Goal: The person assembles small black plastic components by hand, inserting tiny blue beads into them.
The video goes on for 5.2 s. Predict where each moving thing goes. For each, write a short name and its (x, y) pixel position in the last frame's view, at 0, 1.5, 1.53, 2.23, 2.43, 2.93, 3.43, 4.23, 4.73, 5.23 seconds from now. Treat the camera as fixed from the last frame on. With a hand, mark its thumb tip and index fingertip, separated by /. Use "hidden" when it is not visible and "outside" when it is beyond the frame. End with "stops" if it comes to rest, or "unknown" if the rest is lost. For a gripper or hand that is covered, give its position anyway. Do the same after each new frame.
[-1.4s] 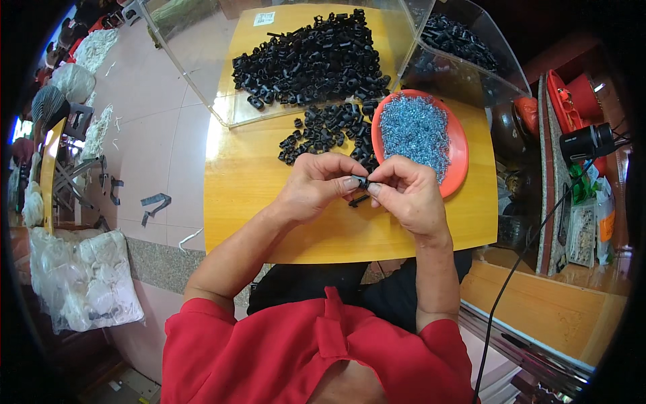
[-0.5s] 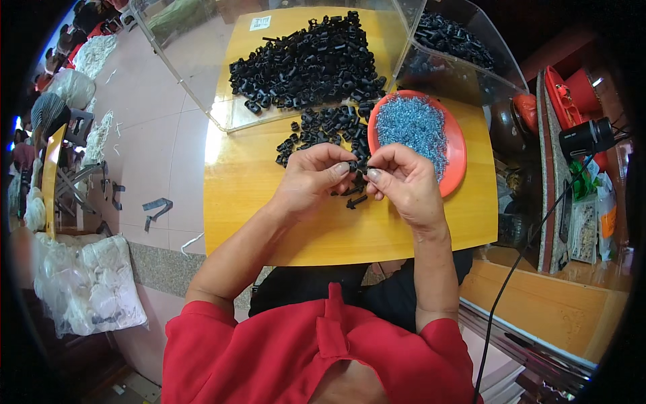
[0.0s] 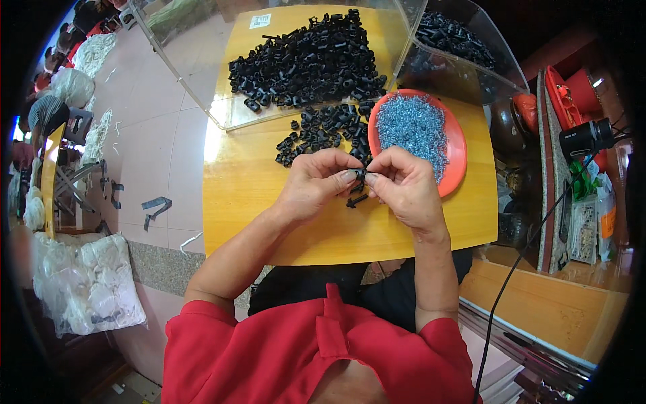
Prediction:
small black plastic component: (360, 175) (443, 61) (444, 59) hidden hidden hidden hidden hidden hidden hidden
left hand: (354, 176)/(360, 167) (336, 151)/(335, 136) (334, 149)/(333, 134) (326, 183)/(334, 174) (343, 185)/(348, 174) (347, 178)/(347, 173) (345, 162)/(350, 153) (345, 159)/(346, 153) (339, 156)/(340, 147) (338, 155)/(340, 145)
right hand: (368, 177)/(368, 174) (437, 103)/(434, 93) (457, 76)/(451, 65) (419, 167)/(421, 161) (417, 169)/(420, 162) (403, 169)/(401, 158) (410, 155)/(409, 151) (414, 155)/(414, 150) (414, 156)/(412, 145) (435, 173)/(438, 160)

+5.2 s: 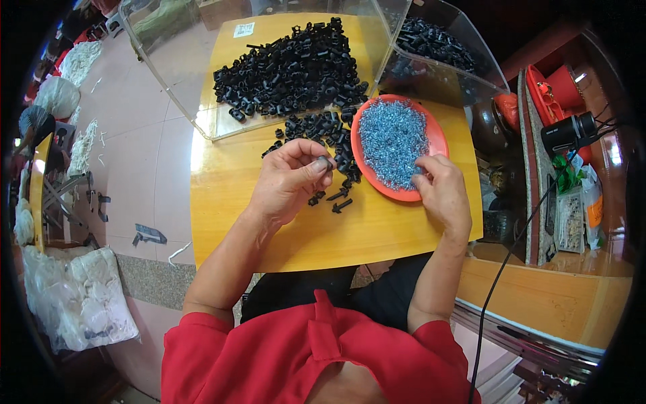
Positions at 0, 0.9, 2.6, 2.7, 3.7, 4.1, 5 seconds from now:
small black plastic component: (327, 164) (331, 172) (314, 147) (316, 149) (345, 184) (345, 188) (345, 193)
left hand: (323, 162)/(324, 152) (324, 168)/(326, 158) (304, 149)/(307, 142) (306, 151)/(309, 144) (338, 182)/(339, 177) (342, 187)/(341, 183) (342, 192)/(344, 190)
right hand: (418, 175)/(420, 162) (419, 167)/(420, 154) (339, 193)/(333, 186) (343, 190)/(338, 183) (358, 187)/(356, 178) (352, 191)/(354, 188) (349, 198)/(349, 186)

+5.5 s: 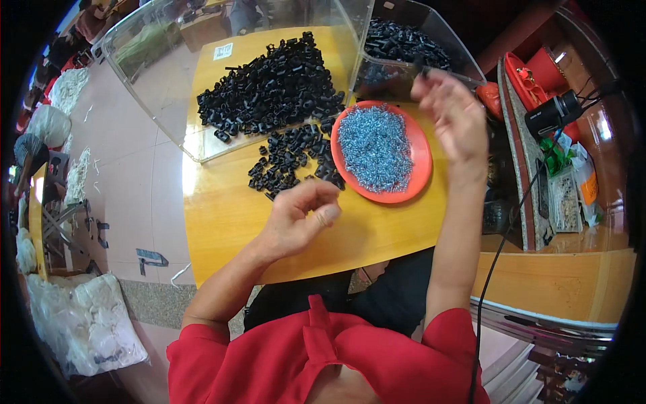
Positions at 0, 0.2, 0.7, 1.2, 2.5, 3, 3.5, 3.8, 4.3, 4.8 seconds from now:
small black plastic component: hidden hidden hidden hidden hidden (318, 173) (328, 186) (340, 199) (333, 191) (336, 199)
left hand: (337, 213)/(338, 196) (362, 323)/(387, 304) outside (316, 281)/(318, 278) (317, 174)/(319, 165) (314, 177)/(318, 164) (329, 188)/(329, 181) (340, 203)/(341, 192) (325, 189)/(331, 179) (327, 195)/(333, 189)
right hand: (436, 94)/(428, 84) (442, 106)/(437, 98) (427, 161)/(427, 155) (417, 161)/(410, 150) (399, 166)/(401, 155) (390, 178)/(391, 173) (396, 166)/(392, 161) (361, 188)/(359, 180) (347, 201)/(344, 194) (343, 201)/(342, 188)

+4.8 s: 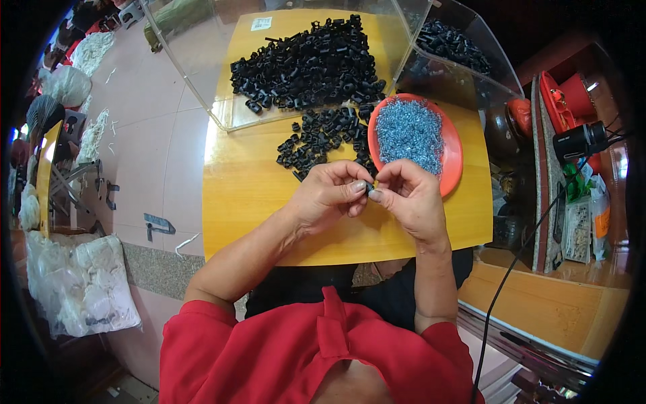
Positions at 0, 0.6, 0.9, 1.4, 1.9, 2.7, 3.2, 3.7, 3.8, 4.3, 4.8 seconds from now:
small black plastic component: (368, 188) (323, 137) (331, 143) (361, 179) (365, 182) (360, 186) (363, 190) (378, 180) hidden hidden hidden
left hand: (360, 182)/(367, 177) (309, 136)/(316, 127) (317, 142)/(325, 135) (349, 173)/(358, 168) (354, 179)/(361, 174) (358, 187)/(360, 186) (360, 188)/(360, 188) (360, 184)/(362, 169) (348, 171)/(349, 155) (331, 160)/(338, 153) (344, 173)/(350, 171)
right hand: (375, 190)/(376, 177) (333, 207)/(334, 202) (339, 203)/(336, 191) (384, 180)/(380, 168) (377, 185)/(374, 175) (363, 191)/(366, 187) (367, 196)/(366, 182) (391, 178)/(391, 173) (439, 125)/(437, 118) (438, 156)/(440, 152) (444, 180)/(443, 169)

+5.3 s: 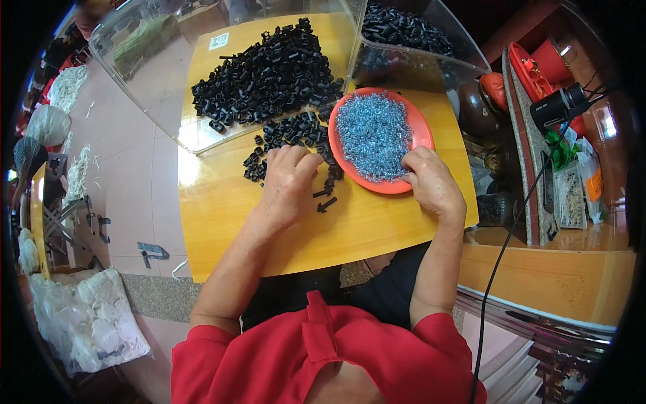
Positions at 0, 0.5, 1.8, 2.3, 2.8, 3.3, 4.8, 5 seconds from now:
small black plastic component: hidden (314, 165) (320, 174) (326, 182) (262, 135) (286, 147) (324, 188) (326, 192)
left hand: (305, 173)/(317, 163) (313, 170)/(311, 152) (313, 174)/(315, 164) (321, 183)/(324, 173) (252, 139)/(256, 125) (275, 148)/(282, 136) (321, 190)/(325, 187) (322, 194)/(323, 190)
right hand: (408, 173)/(409, 167) (409, 155)/(410, 154) (335, 187)/(335, 180) (334, 186)/(337, 173) (318, 174)/(311, 171) (318, 172)/(311, 166) (330, 188)/(332, 188) (332, 194)/(332, 191)

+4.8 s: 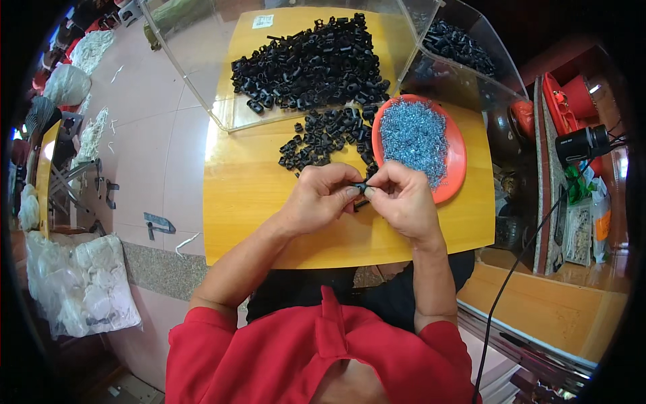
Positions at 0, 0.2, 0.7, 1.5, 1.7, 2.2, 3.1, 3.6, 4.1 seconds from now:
small black plastic component: hidden hidden hidden hidden hidden hidden (334, 146) (342, 161) (353, 174)
left hand: (357, 190)/(361, 187) (358, 193)/(360, 190) (361, 191)/(363, 190) (338, 157)/(336, 144) (305, 131)/(307, 123) (321, 137)/(325, 119) (328, 150)/(337, 142) (341, 169)/(345, 156) (352, 181)/(358, 165)
right hand: (368, 189)/(369, 189) (367, 194)/(368, 192) (367, 195)/(369, 188) (505, 81)/(495, 74) (460, 144)/(460, 139) (435, 179)/(436, 169) (424, 178)/(430, 171) (426, 172)/(427, 163) (385, 183)/(383, 175)

